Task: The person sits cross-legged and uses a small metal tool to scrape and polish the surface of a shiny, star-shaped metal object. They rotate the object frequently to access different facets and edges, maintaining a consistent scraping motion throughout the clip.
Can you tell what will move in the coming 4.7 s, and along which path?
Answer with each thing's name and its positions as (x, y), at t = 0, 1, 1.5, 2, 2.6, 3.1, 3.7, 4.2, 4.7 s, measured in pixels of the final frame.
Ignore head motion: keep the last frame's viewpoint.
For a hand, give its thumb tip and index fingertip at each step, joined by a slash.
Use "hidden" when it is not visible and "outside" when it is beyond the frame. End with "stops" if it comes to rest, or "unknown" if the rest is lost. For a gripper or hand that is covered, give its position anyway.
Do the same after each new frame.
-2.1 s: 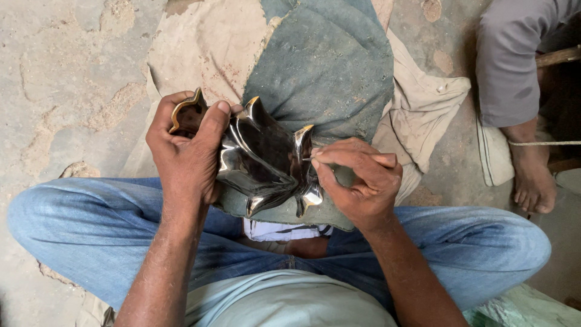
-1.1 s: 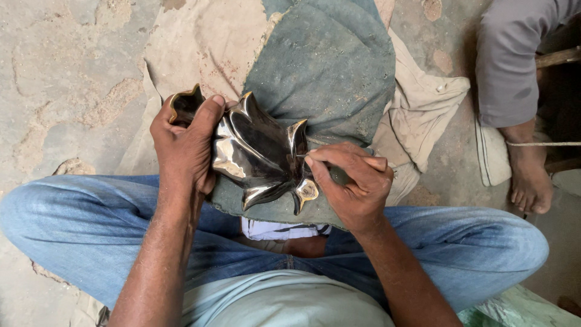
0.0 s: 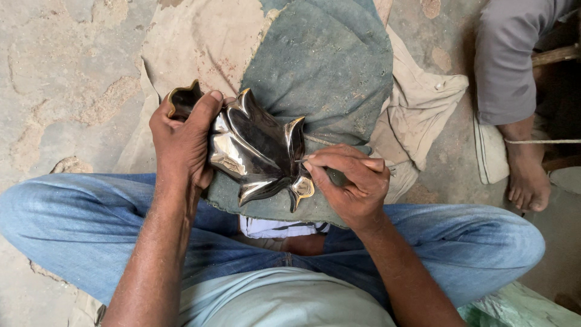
shiny flower-shaped metal vase: (247, 146) (247, 147) (248, 147) (251, 147) (252, 147) (252, 146) (252, 146) (243, 150) (218, 201)
small metal scraper with wooden handle: (341, 163) (341, 165) (343, 166) (342, 162) (340, 161) (340, 159) (347, 165) (318, 278) (347, 218)
left hand: (213, 94)/(209, 96) (213, 93)/(210, 96) (215, 94)/(212, 97) (218, 93)/(214, 97) (221, 93)/(217, 92) (221, 92)/(216, 94) (221, 92)/(217, 95) (201, 102)/(193, 98) (165, 209)/(155, 213)
right hand: (308, 164)/(314, 159) (309, 167)/(313, 164) (311, 174)/(314, 170) (308, 167)/(317, 159) (308, 160)/(315, 153) (308, 161)/(314, 154) (316, 166)/(322, 159) (295, 290)/(296, 283) (326, 227)/(326, 221)

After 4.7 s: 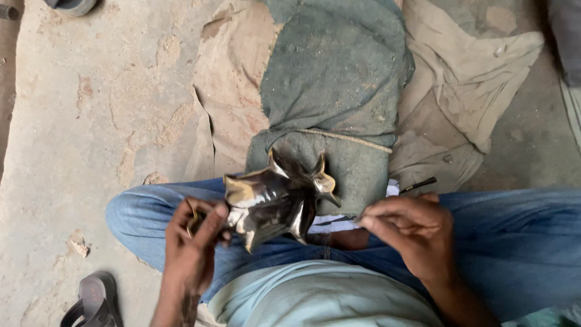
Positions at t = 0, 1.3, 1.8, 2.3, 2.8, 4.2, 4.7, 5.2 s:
shiny flower-shaped metal vase: (265, 202) (318, 224) (325, 223) (325, 221) (323, 221) (330, 214) (331, 212) (335, 210)
small metal scraper with wooden handle: (390, 211) (386, 195) (389, 193) (389, 191) (389, 192) (397, 199) (395, 197) (397, 189)
left hand: (221, 211)/(214, 214) (314, 254)/(306, 260) (321, 253)/(317, 255) (321, 252)/(317, 255) (321, 251)/(317, 253) (326, 244)/(325, 247) (328, 243)/(325, 247) (331, 242)/(330, 245)
right hand: (368, 221)/(368, 215) (355, 196)/(361, 187) (359, 194)/(364, 183) (358, 193)/(360, 183) (360, 196)/(361, 188) (367, 204)/(368, 195) (365, 202)/(366, 195) (366, 193)/(369, 185)

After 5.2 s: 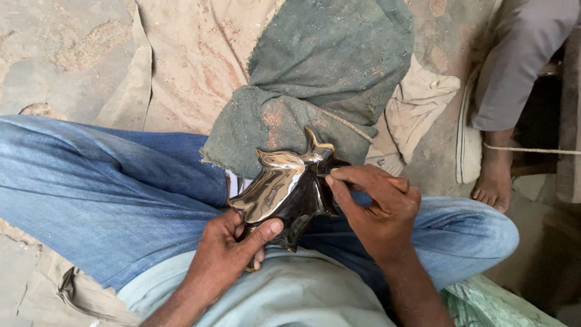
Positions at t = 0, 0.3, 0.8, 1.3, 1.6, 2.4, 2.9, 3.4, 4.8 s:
shiny flower-shaped metal vase: (284, 193) (284, 192) (283, 192) (284, 193) (284, 192) (286, 191) (285, 190) (285, 189) (266, 202)
small metal scraper with wooden handle: (363, 180) (364, 180) (364, 178) (364, 176) (364, 177) (366, 195) (366, 204) (369, 211) (351, 187)
left hand: (277, 224)/(270, 228) (277, 224)/(269, 228) (276, 224)/(267, 228) (277, 226)/(270, 227) (277, 226)/(270, 227) (278, 222)/(270, 228) (276, 221)/(270, 229) (276, 220)/(272, 226) (255, 232)/(250, 238)
right hand: (331, 179)/(338, 171) (332, 178)/(339, 171) (333, 178)/(340, 168) (332, 176)/(338, 168) (333, 178)/(338, 170) (334, 198)/(337, 190) (333, 206)/(337, 202) (337, 212)/(341, 212) (322, 183)/(329, 172)

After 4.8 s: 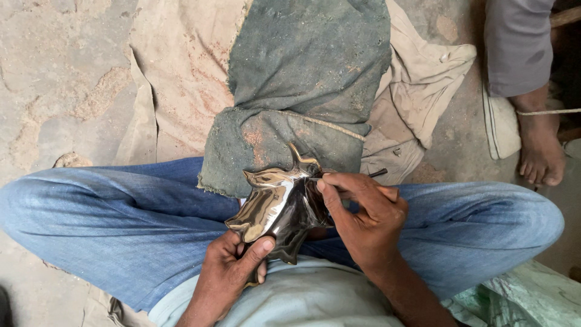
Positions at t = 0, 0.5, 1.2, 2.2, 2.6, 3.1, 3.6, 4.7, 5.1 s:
shiny flower-shaped metal vase: (278, 211) (279, 209) (283, 206) (283, 204) (282, 204) (279, 205) (267, 210) (244, 149) (255, 181)
small metal scraper with wooden handle: (354, 186) (358, 190) (359, 191) (367, 207) (371, 211) (395, 186) (378, 188) (356, 191) (378, 193)
left hand: (270, 241)/(268, 247) (271, 241)/(268, 248) (275, 237)/(272, 240) (276, 237)/(272, 241) (275, 237)/(272, 242) (268, 236)/(268, 241) (270, 260)/(255, 253) (234, 197)/(226, 174) (199, 179)/(232, 137)
right hand: (324, 186)/(328, 174) (327, 194)/(331, 186) (327, 194)/(332, 184) (334, 213)/(336, 209) (335, 216)/(338, 214) (391, 184)/(397, 175) (368, 189)/(369, 181) (344, 199)/(346, 188) (372, 200)/(378, 188)

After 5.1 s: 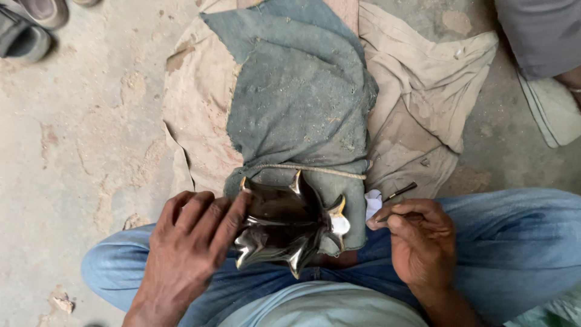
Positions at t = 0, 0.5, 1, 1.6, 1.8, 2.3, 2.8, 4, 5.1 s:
shiny flower-shaped metal vase: (272, 223) (275, 208) (274, 206) (272, 237) (265, 210) (279, 198) stops
small metal scraper with wooden handle: (399, 215) (382, 179) (361, 180) (354, 191) (370, 187) (367, 185) (368, 189) (378, 190) (366, 192)
left hand: (225, 228)/(244, 190) (227, 195)/(242, 171) (247, 169)/(240, 168) (242, 222)/(224, 222) (229, 169)/(229, 157) (266, 133)/(264, 122) (270, 130)/(267, 120) (268, 126)/(263, 120) (270, 125)/(264, 118)
right hand: (396, 222)/(399, 210) (351, 191)/(352, 180) (337, 187)/(338, 176) (328, 202)/(331, 193) (345, 199)/(351, 178) (339, 202)/(337, 190) (337, 200)/(336, 189) (344, 205)/(347, 199) (332, 203)/(333, 198)

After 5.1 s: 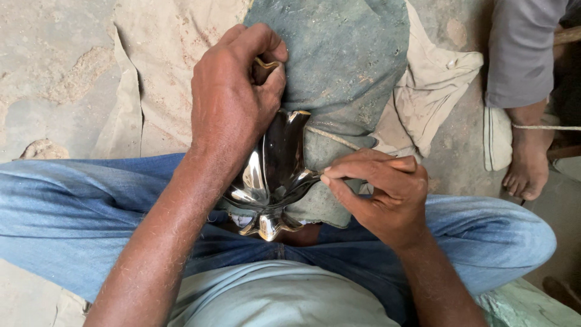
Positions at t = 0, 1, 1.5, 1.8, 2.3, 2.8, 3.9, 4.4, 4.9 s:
shiny flower-shaped metal vase: (270, 160) (235, 152) (228, 150) (227, 151) (225, 152) (229, 151) (230, 149) (232, 150) (237, 152)
small metal scraper with wooden handle: (367, 171) (346, 159) (340, 145) (338, 146) (336, 151) (342, 162) (337, 164) (328, 156) (361, 146)
left hand: (275, 69)/(273, 58) (185, 81)/(184, 78) (177, 81)/(177, 73) (175, 81)/(176, 75) (171, 82)/(170, 76) (173, 80)/(173, 75) (174, 79)/(173, 74) (175, 78)/(176, 74) (188, 77)/(187, 73)
right hand: (325, 176)/(331, 171) (312, 160)/(318, 153) (309, 143)/(313, 135) (307, 145)/(309, 138) (301, 151)/(305, 146) (306, 166)/(314, 160) (303, 179)/(309, 170) (304, 178)/(301, 170) (327, 157)/(331, 146)

